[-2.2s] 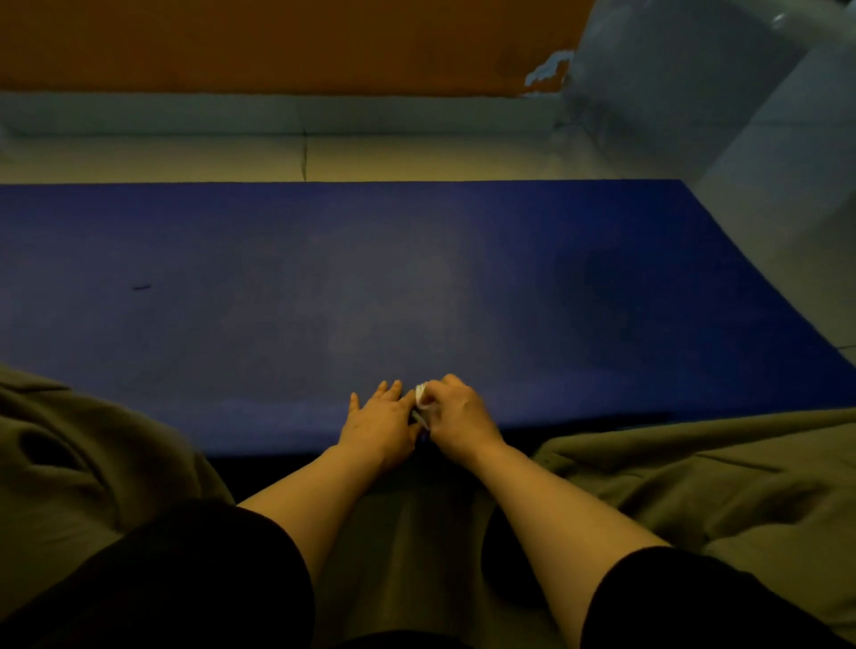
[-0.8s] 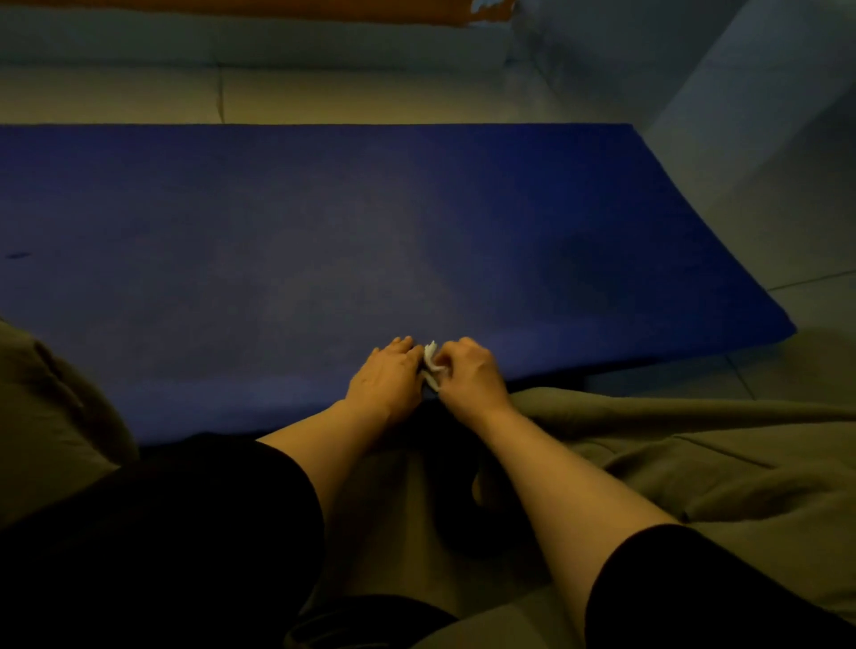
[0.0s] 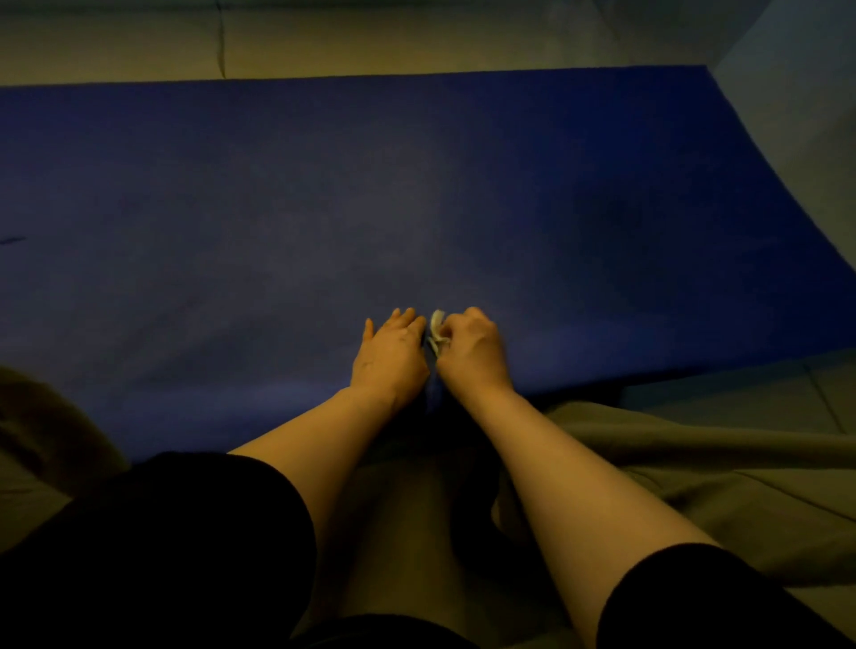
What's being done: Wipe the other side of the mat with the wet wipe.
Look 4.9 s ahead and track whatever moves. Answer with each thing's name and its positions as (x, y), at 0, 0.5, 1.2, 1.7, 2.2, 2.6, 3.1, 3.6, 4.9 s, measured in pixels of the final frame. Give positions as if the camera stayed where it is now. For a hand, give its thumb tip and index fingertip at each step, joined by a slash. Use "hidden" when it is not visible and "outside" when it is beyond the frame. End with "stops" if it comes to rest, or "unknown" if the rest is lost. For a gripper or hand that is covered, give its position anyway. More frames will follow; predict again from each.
crumpled white wet wipe: (437, 331) (433, 318) (488, 280) (485, 258) (471, 241) (479, 227) (451, 210) (427, 194) (429, 146)
left hand: (420, 341)/(419, 307) (420, 336)/(415, 303) (426, 333)/(402, 267) (422, 343)/(391, 244) (423, 343)/(392, 244) (422, 343)/(393, 244) (395, 252)/(376, 221) (379, 234)/(368, 192) (372, 160)/(361, 131)
right hand: (443, 336)/(447, 336) (429, 323)/(440, 325) (485, 282)/(498, 284) (485, 256)/(496, 255) (473, 241)/(479, 243) (480, 227)/(488, 230) (452, 207)/(458, 216) (432, 193)/(438, 195) (438, 142)/(440, 148)

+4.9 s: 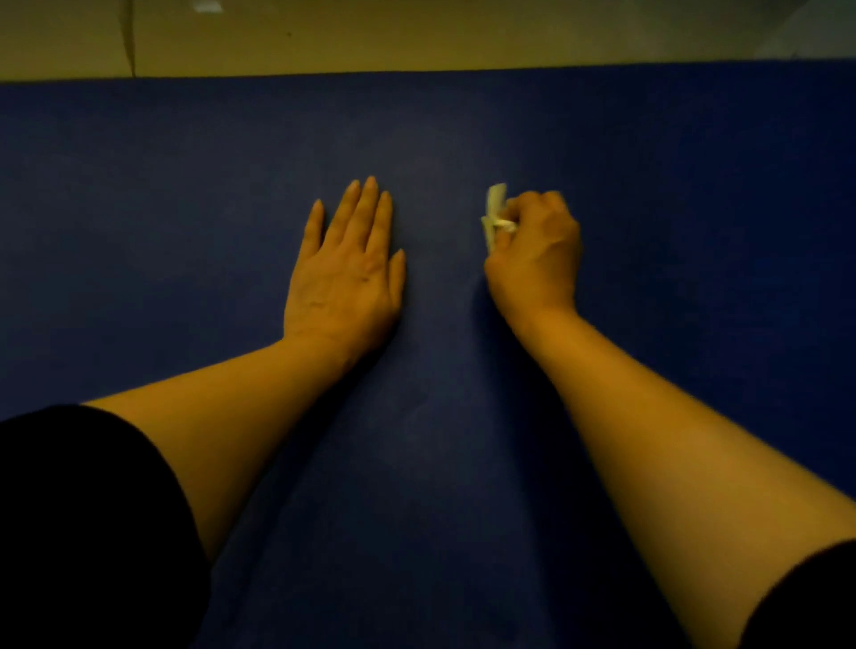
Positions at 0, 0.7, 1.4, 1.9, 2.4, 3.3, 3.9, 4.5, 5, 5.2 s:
crumpled white wet wipe: (496, 217) (472, 164) (401, 139) (437, 85) (448, 64) (528, 71) (507, 115) (449, 208) (505, 230) (553, 236)
left hand: (398, 244)/(378, 186) (399, 249)/(376, 193) (399, 249)/(376, 191) (369, 147)/(359, 105) (406, 158)/(380, 115) (438, 177)/(414, 122) (440, 179)/(419, 117) (466, 342)/(431, 279) (467, 356)/(430, 293) (467, 354)/(428, 291)
right hand: (514, 214)/(514, 220) (476, 150)/(485, 166) (400, 150)/(402, 147) (442, 87)/(444, 96) (457, 73)/(456, 74) (529, 74)/(530, 73) (521, 134)/(517, 122) (469, 226)/(465, 217) (519, 249)/(518, 235) (570, 257)/(566, 246)

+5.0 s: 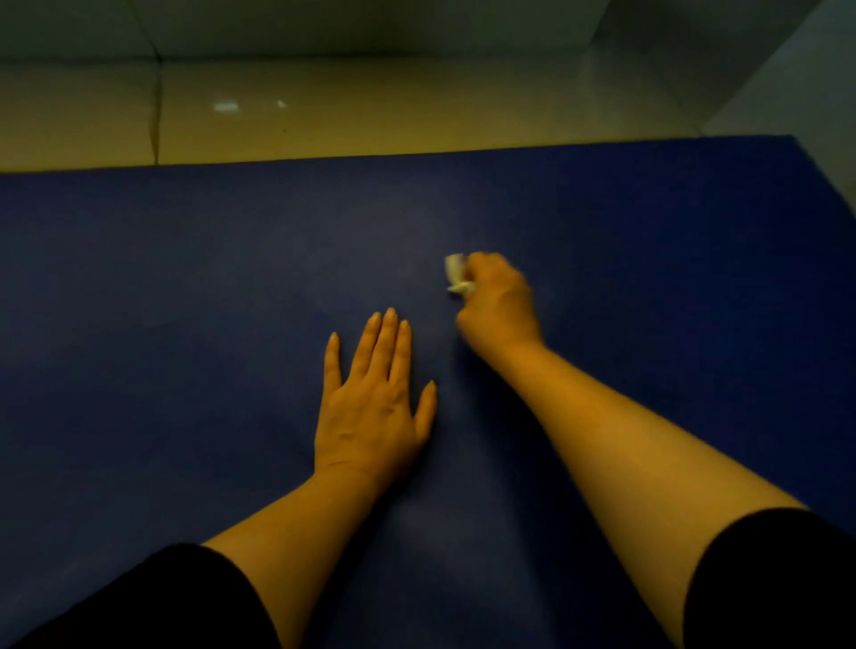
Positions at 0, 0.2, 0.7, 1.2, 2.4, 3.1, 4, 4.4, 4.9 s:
crumpled white wet wipe: (459, 276) (500, 279) (487, 335) (471, 388) (571, 454) (590, 532) (631, 630) outside outside
left hand: (428, 384)/(397, 330) (427, 381)/(394, 328) (430, 381)/(394, 328) (433, 380)/(398, 321) (497, 581)/(461, 484) (497, 584)/(458, 485) outside/(525, 622) outside/(532, 645) outside
right hand: (472, 291)/(470, 279) (515, 296)/(512, 288) (504, 353)/(499, 355) (484, 403)/(486, 410) (589, 477)/(586, 462) (607, 555)/(608, 539) (642, 636)/(645, 629) outside outside

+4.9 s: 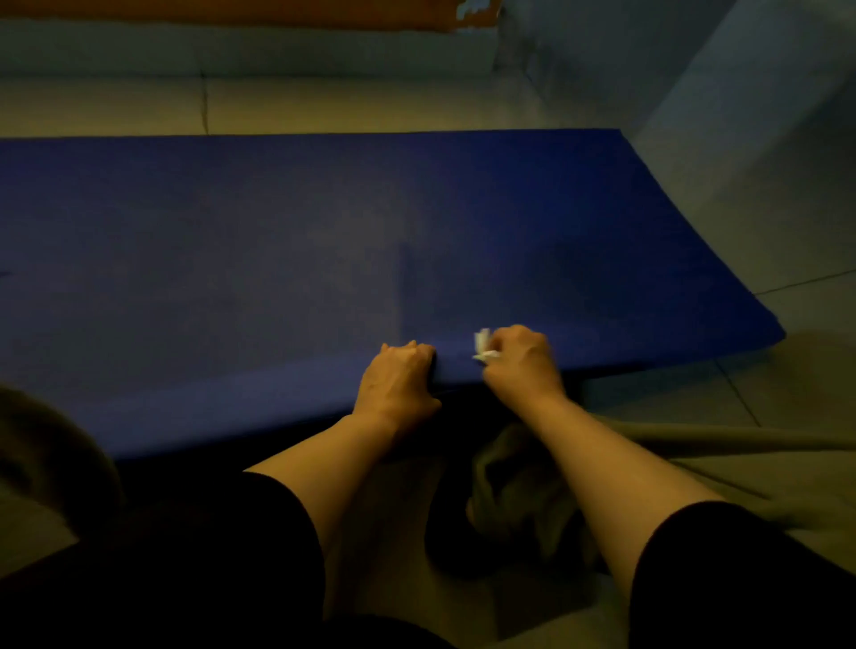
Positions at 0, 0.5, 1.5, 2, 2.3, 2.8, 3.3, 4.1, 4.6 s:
crumpled white wet wipe: (484, 347) (448, 324) (517, 344) (462, 333) (502, 312) (457, 306) (432, 294) (454, 273) (430, 269)
left hand: (430, 386)/(425, 367) (440, 359)/(431, 333) (450, 365)/(453, 306) (425, 348)/(449, 297) (402, 324)/(441, 289) (429, 341)/(447, 274) (429, 335)/(431, 262) (428, 333)/(417, 259) (431, 327)/(417, 257)
right hand: (487, 357)/(492, 355) (457, 320)/(455, 329) (522, 352)/(522, 351) (471, 344)/(469, 339) (507, 325)/(505, 317) (461, 318)/(459, 316) (431, 299)/(428, 299) (454, 281)/(453, 280) (436, 282)/(431, 277)

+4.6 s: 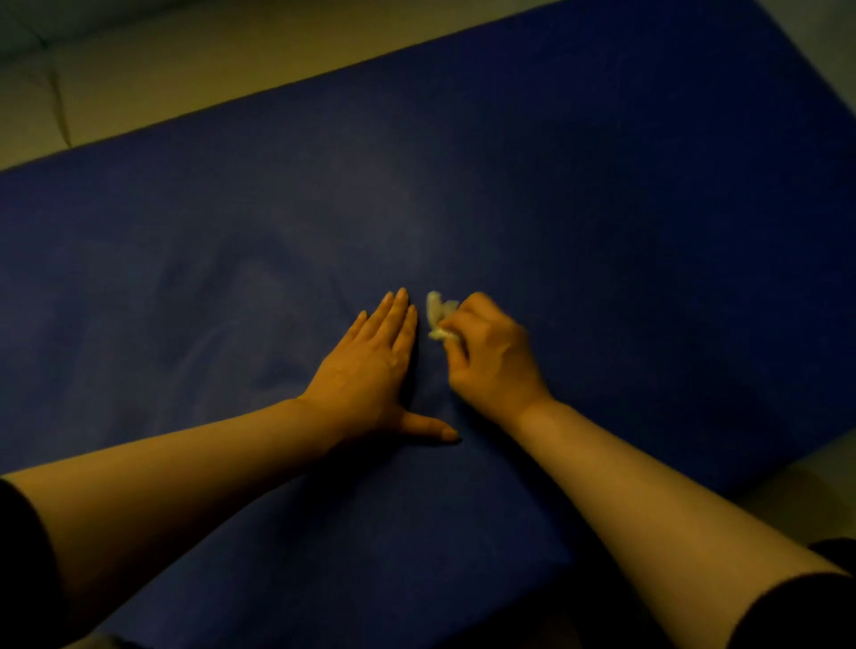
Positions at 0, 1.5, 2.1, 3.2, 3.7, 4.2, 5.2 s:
crumpled white wet wipe: (440, 316) (409, 212) (437, 149) (325, 153) (329, 127) (319, 97) (393, 34)
left hand: (457, 436)/(414, 294) (396, 286)/(365, 216) (370, 253)/(338, 181) (350, 219)/(318, 149) (337, 182)/(287, 110) (336, 188)/(281, 98) (368, 178)/(325, 98)
right hand: (452, 337)/(444, 328) (421, 229)/(417, 221) (445, 157)/(443, 156) (338, 172)/(332, 156) (339, 142)/(347, 147) (331, 107)/(328, 100) (409, 47)/(405, 39)

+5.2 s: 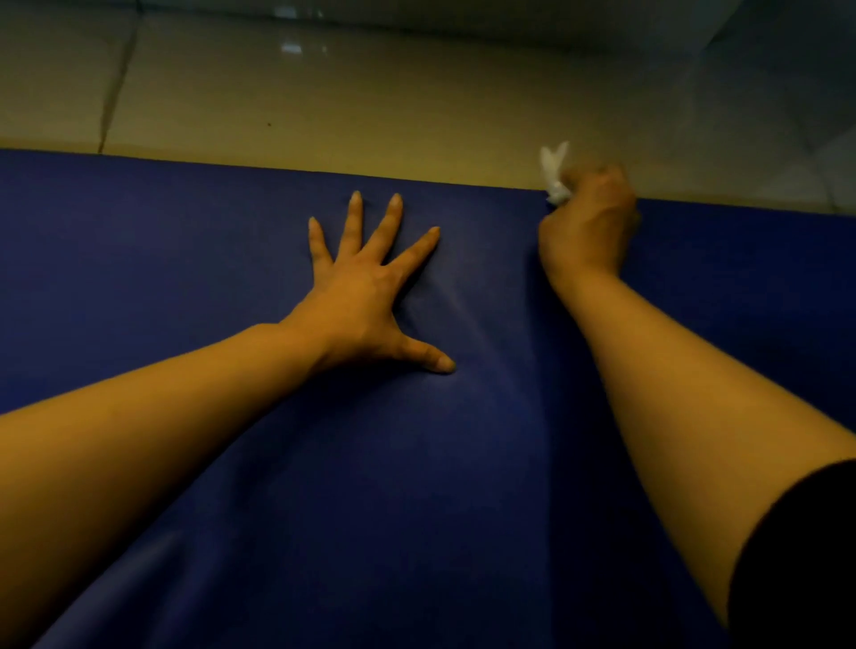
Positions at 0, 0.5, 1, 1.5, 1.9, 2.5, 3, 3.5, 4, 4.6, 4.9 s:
crumpled white wet wipe: (555, 174) (521, 202) (462, 283) (461, 352) (459, 384) (574, 423) (607, 510) (548, 575) outside outside outside
left hand: (451, 367)/(439, 222) (454, 364)/(438, 220) (456, 362)/(435, 222) (460, 368)/(473, 286) (473, 544)/(450, 384) (477, 600)/(462, 443) (462, 645)/(476, 462) (439, 648)/(475, 500) outside/(476, 585) outside/(517, 593) outside/(510, 614)
right hand: (569, 198)/(566, 183) (541, 220)/(539, 217) (482, 300)/(482, 303) (472, 369)/(468, 371) (471, 413)/(465, 416) (595, 444)/(578, 435) (625, 547)/(612, 541) (573, 614)/(546, 586) outside outside outside

